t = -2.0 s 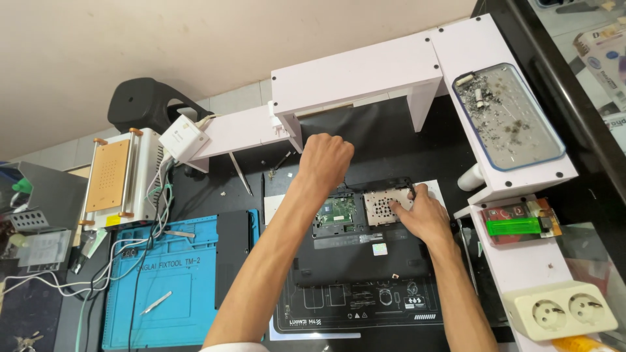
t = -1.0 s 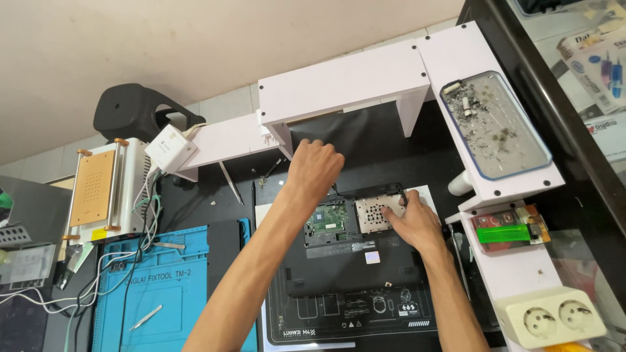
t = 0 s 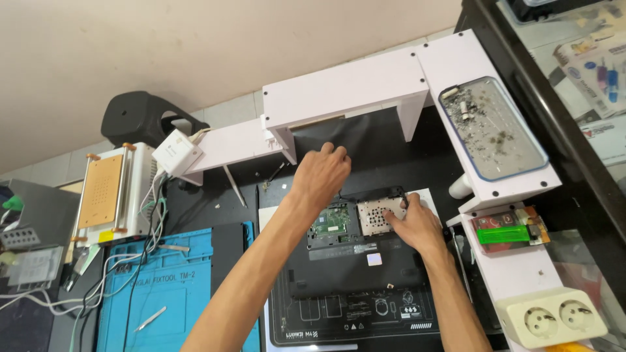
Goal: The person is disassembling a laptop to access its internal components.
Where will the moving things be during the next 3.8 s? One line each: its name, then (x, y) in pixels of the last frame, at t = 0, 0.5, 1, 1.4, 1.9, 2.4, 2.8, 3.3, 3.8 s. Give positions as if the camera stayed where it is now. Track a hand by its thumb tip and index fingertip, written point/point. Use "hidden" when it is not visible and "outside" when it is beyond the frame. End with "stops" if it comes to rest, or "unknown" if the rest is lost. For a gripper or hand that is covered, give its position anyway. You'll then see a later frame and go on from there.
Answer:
black laptop bottom cover: (354, 244) (354, 244) (354, 244) (354, 244) (354, 244) (354, 244) (354, 244) (354, 238) (339, 230)
metal pry tool with black grip: (339, 193) (340, 192) (335, 188) (291, 201) (332, 239) (345, 234) (347, 232) (309, 225) (263, 233)
left hand: (332, 174)/(336, 168) (329, 177)/(334, 169) (324, 179)/(321, 177) (284, 201)/(276, 203) (329, 239)/(327, 236) (339, 237)/(337, 234) (344, 233)/(342, 230) (298, 244)/(298, 242) (258, 253)/(267, 248)
right hand: (386, 213)/(408, 205) (386, 213)/(410, 202) (392, 213)/(410, 200) (395, 213)/(413, 188) (394, 226)/(392, 218) (396, 220)/(390, 213) (403, 222)/(394, 206) (404, 213)/(400, 199) (388, 208)/(384, 185)

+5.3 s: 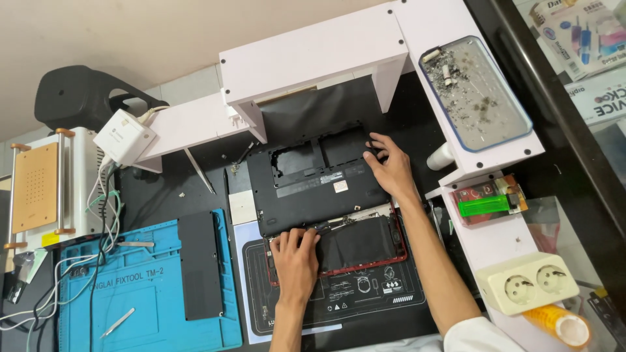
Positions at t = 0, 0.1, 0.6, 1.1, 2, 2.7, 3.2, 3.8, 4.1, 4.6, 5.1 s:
metal pry tool with black grip: (324, 230) (323, 229) (313, 230) (311, 236) (309, 238) (297, 248) (229, 258) (233, 260) stops
left hand: (315, 238)/(313, 230) (315, 237)/(313, 229) (290, 245)/(291, 243) (291, 247)/(294, 246) (299, 245)/(294, 241) (285, 259)/(281, 255) (231, 279)/(230, 285) (240, 270)/(229, 271) (328, 247)/(326, 238) (340, 244)/(335, 237) (341, 250)/(338, 242)
right hand: (367, 155)/(372, 133) (368, 156)/(372, 135) (354, 204)/(346, 191) (338, 221)/(337, 216) (347, 228)/(346, 223) (350, 229)/(349, 221) stops

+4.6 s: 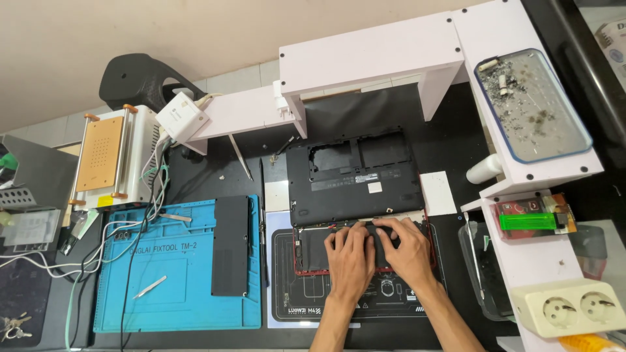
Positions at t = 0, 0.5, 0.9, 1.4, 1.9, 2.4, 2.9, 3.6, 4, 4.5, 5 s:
left hand: (370, 239)/(366, 232) (370, 246)/(368, 238) (365, 226)/(370, 209) (386, 221)/(390, 214) (392, 222)/(392, 215) (390, 223)/(391, 216) (390, 223)/(391, 216) (390, 224)/(389, 217) (379, 229)/(387, 218) (356, 243)/(354, 231) (357, 241)/(355, 229)
right hand: (379, 231)/(377, 219) (381, 230)/(378, 218) (383, 232)/(387, 224) (391, 228)/(399, 222) (393, 228)/(399, 226) (394, 230)/(399, 229) (393, 230)/(399, 228) (392, 230)/(398, 228) (390, 230)/(394, 218) (379, 233)/(374, 222) (379, 231)/(377, 222)

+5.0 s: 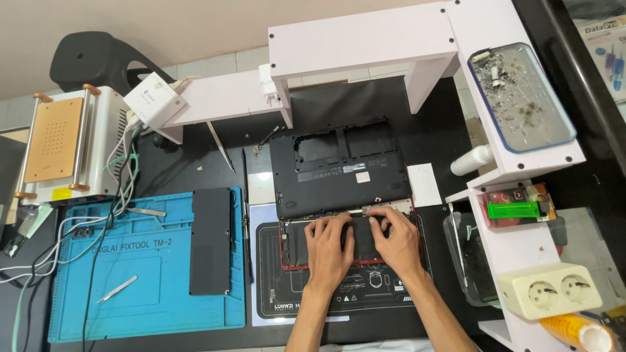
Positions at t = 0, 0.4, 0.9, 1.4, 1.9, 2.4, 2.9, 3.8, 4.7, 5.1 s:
black laptop bottom cover: (340, 170) (340, 170) (341, 165) (348, 170) (365, 175) (328, 199) (352, 184) (368, 124) (360, 116) (360, 117)
left hand: (351, 230)/(348, 218) (345, 229)/(343, 217) (298, 204)/(279, 191) (298, 209)/(277, 198) (316, 221)/(299, 202) (244, 200)/(246, 207) (278, 180)/(271, 173) (306, 142)/(293, 129) (302, 141)/(293, 133) (292, 180)/(283, 166)
right hand: (372, 220)/(370, 211) (386, 213)/(387, 205) (398, 182)/(412, 159) (409, 184)/(424, 164) (432, 191)/(442, 165) (426, 198)/(417, 166) (423, 184)/(417, 174) (442, 131)/(422, 116) (429, 121)/(416, 110) (421, 164)/(426, 144)

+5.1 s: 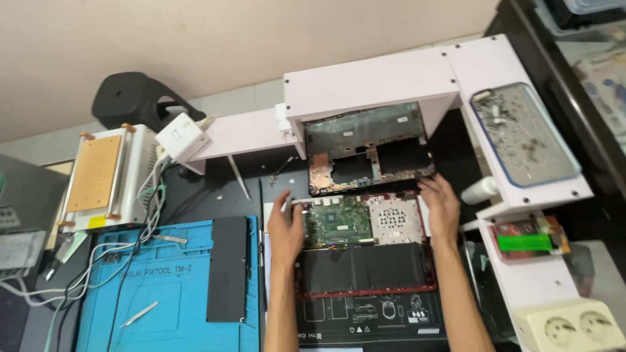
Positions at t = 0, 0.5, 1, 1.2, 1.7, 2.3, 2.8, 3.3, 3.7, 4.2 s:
metal pry tool with black grip: (262, 264) (262, 264) (262, 264) (262, 264) (262, 264) (262, 264) (263, 258) (257, 264) (267, 259) (278, 249)
left hand: (300, 209)/(291, 196) (299, 248)/(288, 230) (302, 252)/(289, 232) (302, 251)/(291, 232) (302, 244)/(297, 230) (297, 243)/(298, 230) (263, 283)/(254, 282) (246, 281)/(244, 280) (249, 270)/(249, 265) (254, 263)/(265, 247)
right hand: (427, 191)/(432, 172) (416, 233)/(421, 199) (420, 242)/(423, 208) (415, 240)/(418, 211) (400, 234)/(399, 218) (376, 260)/(380, 253) (375, 257)/(378, 247) (374, 258)/(378, 249) (359, 264)/(362, 249) (331, 263)/(331, 247)

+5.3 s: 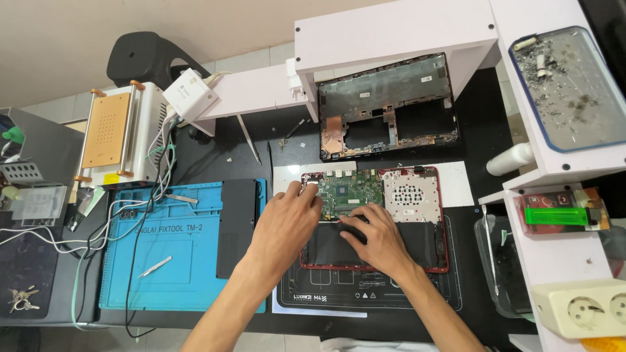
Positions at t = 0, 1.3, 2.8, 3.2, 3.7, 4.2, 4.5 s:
metal pry tool with black grip: (323, 222) (326, 221) (326, 226) (334, 228) (351, 221) (368, 218) (376, 217)
left hand: (301, 221)/(311, 203) (302, 223)/(306, 211) (315, 225)/(308, 219) (320, 227)/(312, 223) (346, 216)/(333, 213) (358, 211)/(355, 206) (359, 210)/(361, 203)
right hand: (344, 235)/(343, 219) (347, 235)/(345, 219) (364, 234)/(362, 224) (378, 226)/(375, 221) (385, 222)/(379, 205) (389, 229)/(396, 214) (403, 219)/(401, 212)

